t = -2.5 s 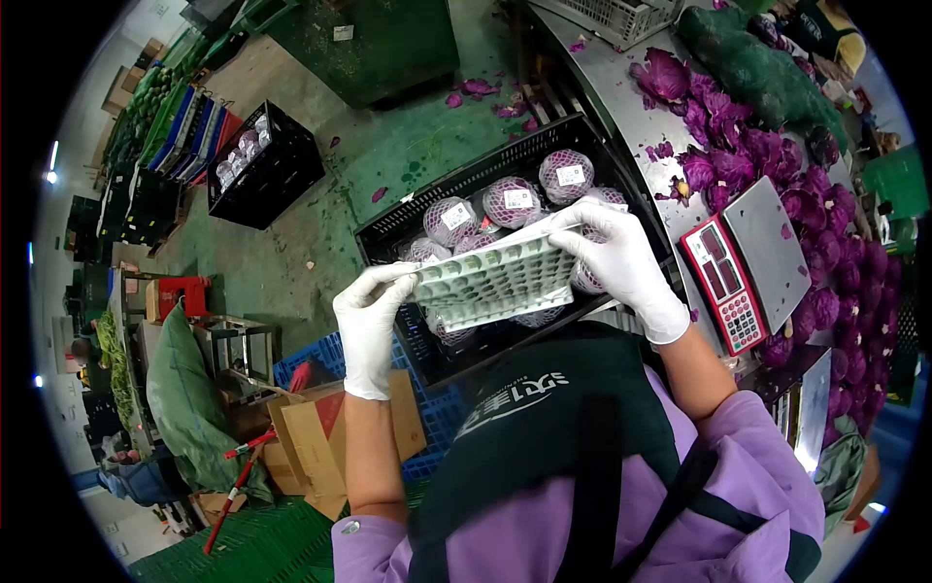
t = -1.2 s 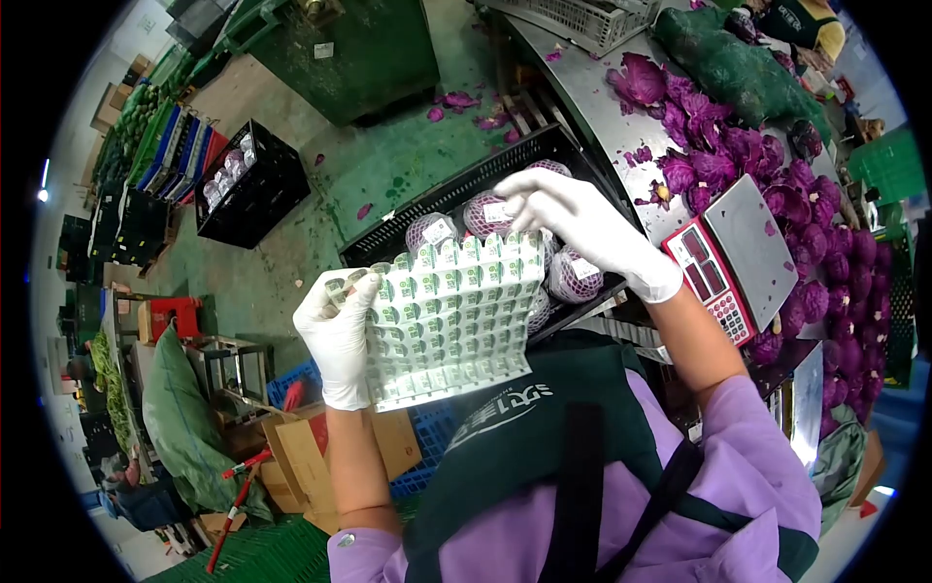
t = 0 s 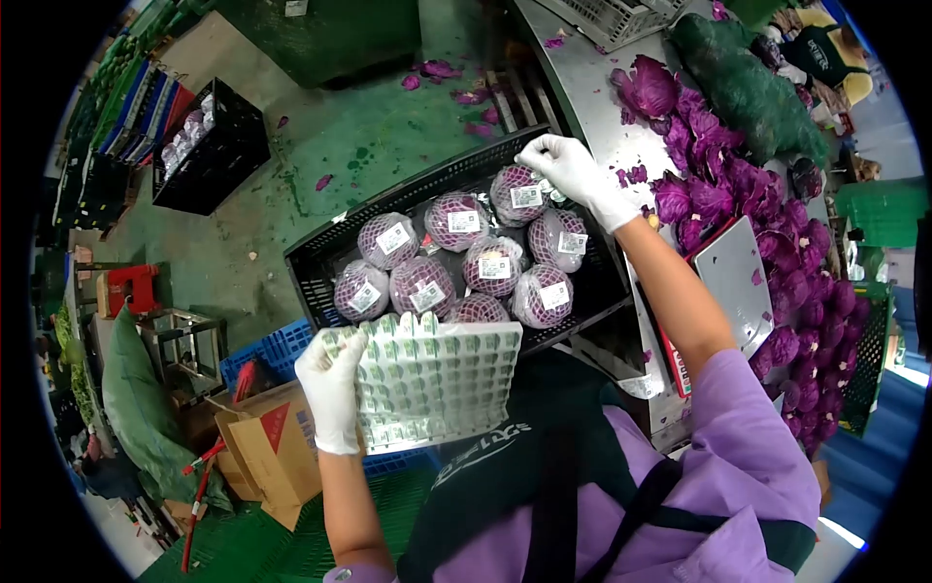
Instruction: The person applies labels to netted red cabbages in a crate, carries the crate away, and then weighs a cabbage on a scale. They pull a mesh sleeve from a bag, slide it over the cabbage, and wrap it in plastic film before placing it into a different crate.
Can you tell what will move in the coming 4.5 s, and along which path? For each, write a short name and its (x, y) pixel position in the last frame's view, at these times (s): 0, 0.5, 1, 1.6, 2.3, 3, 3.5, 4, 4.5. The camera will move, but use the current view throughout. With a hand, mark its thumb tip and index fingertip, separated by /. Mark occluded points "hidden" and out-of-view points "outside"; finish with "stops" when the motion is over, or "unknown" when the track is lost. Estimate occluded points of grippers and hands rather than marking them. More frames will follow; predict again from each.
sheet of green stickers: (434, 383) (453, 370) (449, 370) (431, 374) (399, 396) (388, 409) (401, 416) (413, 425) (407, 427)
left hand: (358, 338)/(358, 341) (384, 344)/(384, 348) (383, 350)/(382, 352) (371, 366)/(372, 367) (349, 394)/(350, 391) (350, 391)/(352, 391) (354, 381)/(364, 389) (357, 410)/(365, 412) (354, 413)/(363, 419)
right hand: (523, 158)/(526, 162) (528, 175)/(541, 166) (458, 205)/(461, 188) (380, 223)/(378, 219) (347, 294)/(335, 282) (339, 386)/(349, 366) (376, 385)/(378, 369) (413, 281)/(421, 283) (395, 299)/(410, 282)

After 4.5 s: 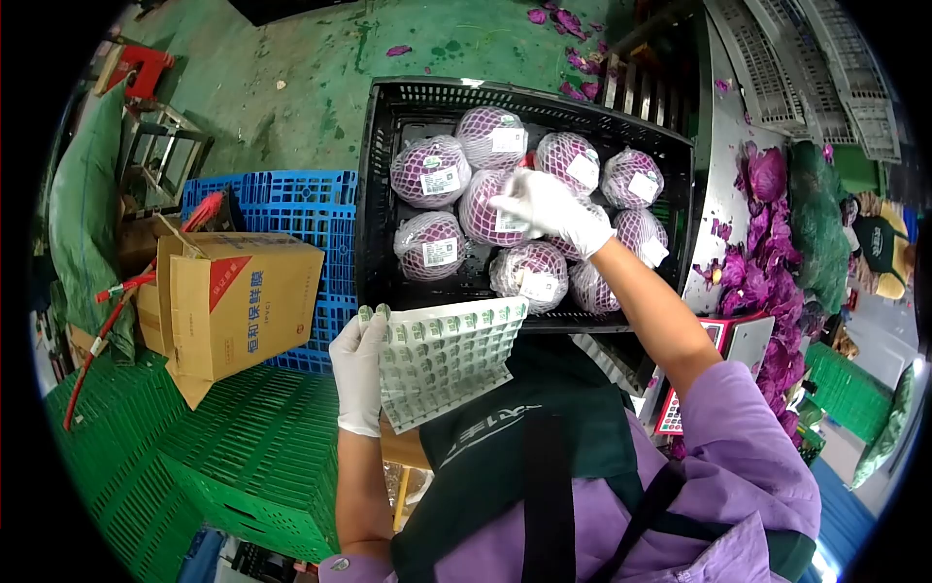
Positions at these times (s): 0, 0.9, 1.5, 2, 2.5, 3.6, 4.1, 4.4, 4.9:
sheet of green stickers: (447, 360) (425, 364) (415, 362) (441, 353) (472, 347) (531, 342) (587, 320) (575, 318) (589, 340)
left hand: (381, 315)/(389, 328) (354, 331)/(366, 337) (350, 334)/(360, 342) (373, 318)/(383, 323) (409, 306)/(419, 307) (488, 306)/(492, 302) (531, 415)/(560, 408) (520, 382)/(555, 360) (525, 351)/(532, 328)
right hand: (494, 203)/(513, 196) (440, 223)/(452, 192) (401, 189)/(411, 198) (546, 265)/(552, 271) (626, 266)/(633, 244) (629, 265)/(636, 251) (673, 282)/(634, 258) (642, 296)/(622, 280) (604, 351)/(608, 305)

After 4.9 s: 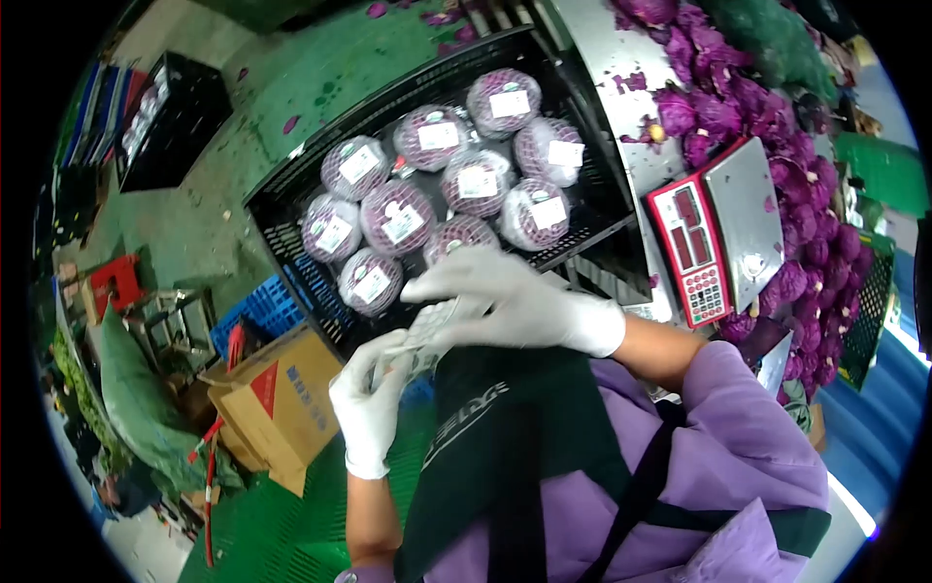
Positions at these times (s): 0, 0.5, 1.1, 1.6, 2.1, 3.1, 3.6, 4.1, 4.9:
sheet of green stickers: (444, 324) (444, 350) (447, 332) (481, 301) (462, 305) (445, 314) (461, 226) (645, 68) (646, 60)
left hand: (401, 359)/(397, 337) (418, 349)/(420, 334) (432, 329)/(435, 320) (443, 326)/(445, 329) (421, 330)/(426, 331) (408, 338)/(413, 340) (316, 254)/(342, 226) (362, 238)/(351, 228) (316, 308)/(307, 308)
right hand: (444, 335)/(415, 295) (441, 341)/(436, 328) (440, 314)/(401, 235) (558, 132)/(584, 87) (568, 138)/(577, 89) (476, 164)/(487, 152) (527, 186)/(487, 170) (679, 77)/(674, 73) (593, 127)/(598, 110)

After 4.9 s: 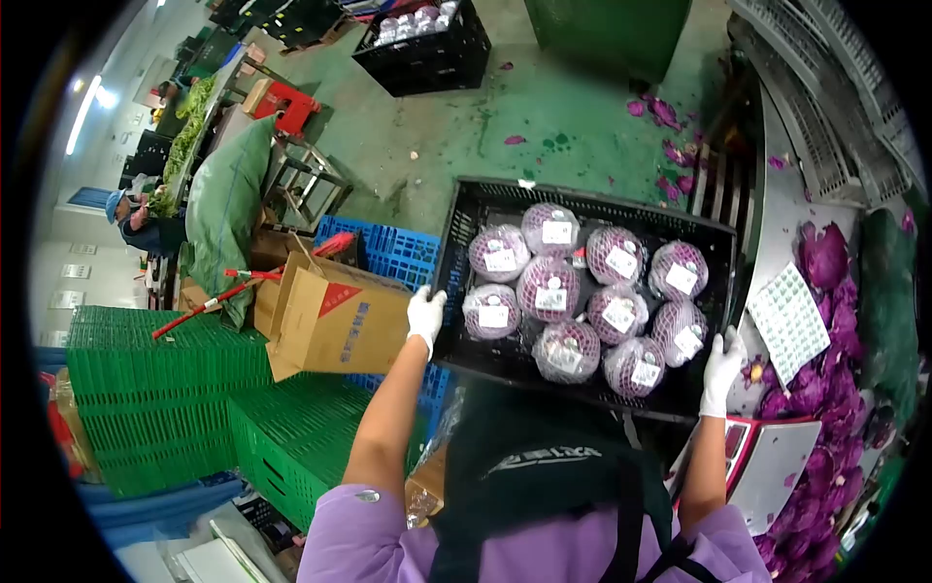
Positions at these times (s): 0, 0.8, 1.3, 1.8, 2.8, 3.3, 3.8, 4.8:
black crate of netted cabbages: (582, 302) (502, 269) (322, 222) (317, 217) (339, 194) (352, 184) (367, 191) (381, 190)
left hand: (443, 292)/(435, 285) (334, 201)/(331, 220) (192, 193)/(189, 206) (180, 189)/(178, 204) (189, 163)/(197, 183) (198, 163)/(207, 179) (208, 161)/(217, 180) (207, 168)/(220, 174)
right hand: (719, 338)/(732, 328) (696, 349)/(678, 363) (389, 188)/(380, 211) (357, 172)/(372, 194) (341, 276)/(351, 286) (359, 280)/(366, 292) (380, 281)/(386, 297) (385, 312)/(411, 321)

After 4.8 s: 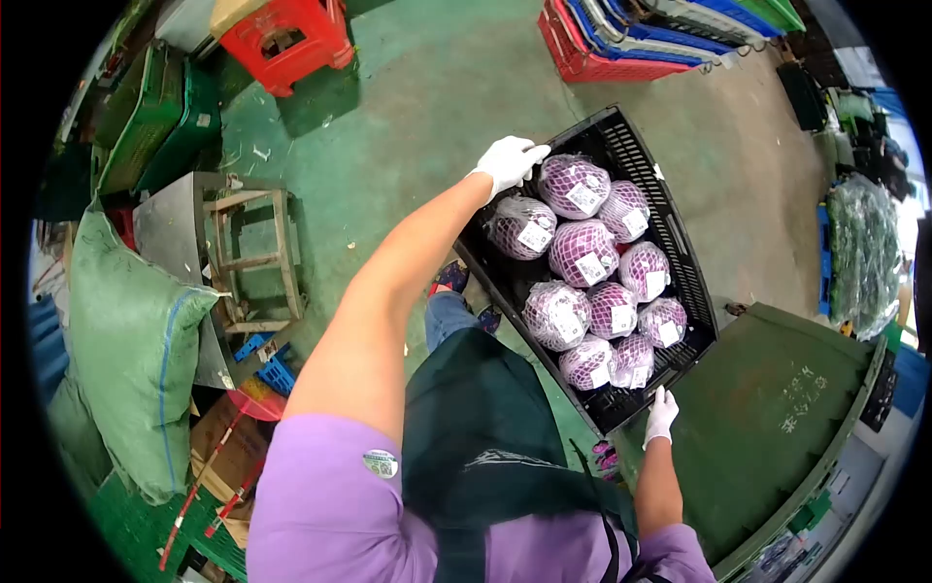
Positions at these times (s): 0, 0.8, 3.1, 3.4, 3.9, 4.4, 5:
black crate of netted cabbages: (594, 274) (540, 268) stops
grey plastic crate: (784, 303) (784, 303) (784, 303) (784, 303) outside outside outside
left hand: (546, 151)/(537, 165) (642, 310)/(653, 280) outside outside outside outside unknown
right hand: (661, 387)/(657, 389) (552, 551)/(543, 546) outside outside outside outside outside

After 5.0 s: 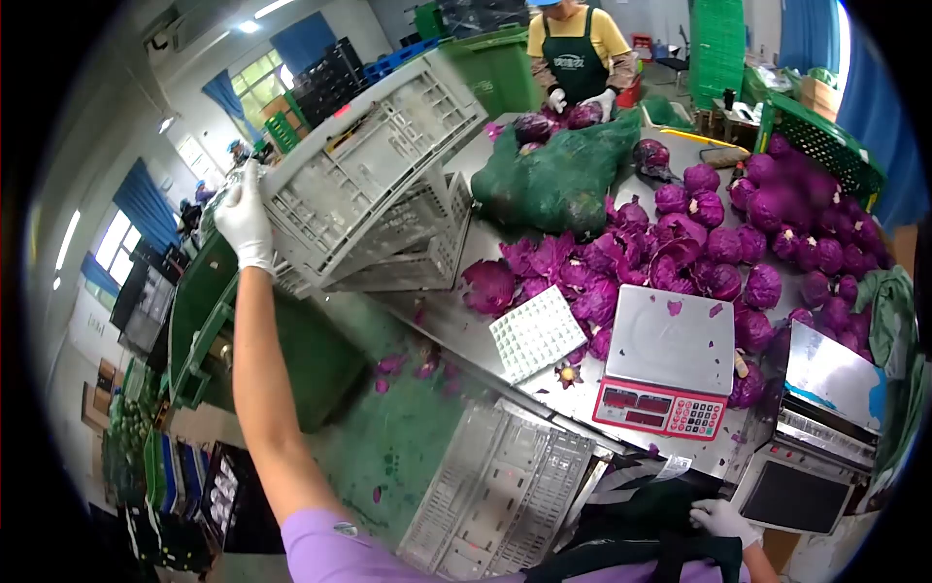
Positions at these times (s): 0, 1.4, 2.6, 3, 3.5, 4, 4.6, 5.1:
grey plastic crate: (364, 168) (536, 558) (658, 476) stops
bare red cabbage: (835, 314) (835, 314) (835, 314) (835, 314) (838, 317) (836, 303) (814, 328) (777, 369)
white foam mesh sleeve: hidden hidden hidden hidden hidden (899, 340) (891, 354) (822, 322)
left hand: (251, 163)/(255, 169) (604, 493)/(599, 486) (567, 518)/(543, 506) (781, 354)/(785, 324) (841, 327)/(850, 292) (844, 321)/(847, 281) (820, 318)/(844, 329) (777, 365)/(788, 351)
right hand: (694, 513)/(693, 509) (699, 477)/(683, 478) (841, 431)/(834, 422) (898, 374)/(895, 373) (897, 330)/(892, 332) (902, 344)/(900, 341) (903, 381)/(901, 370) (817, 387)/(824, 365)

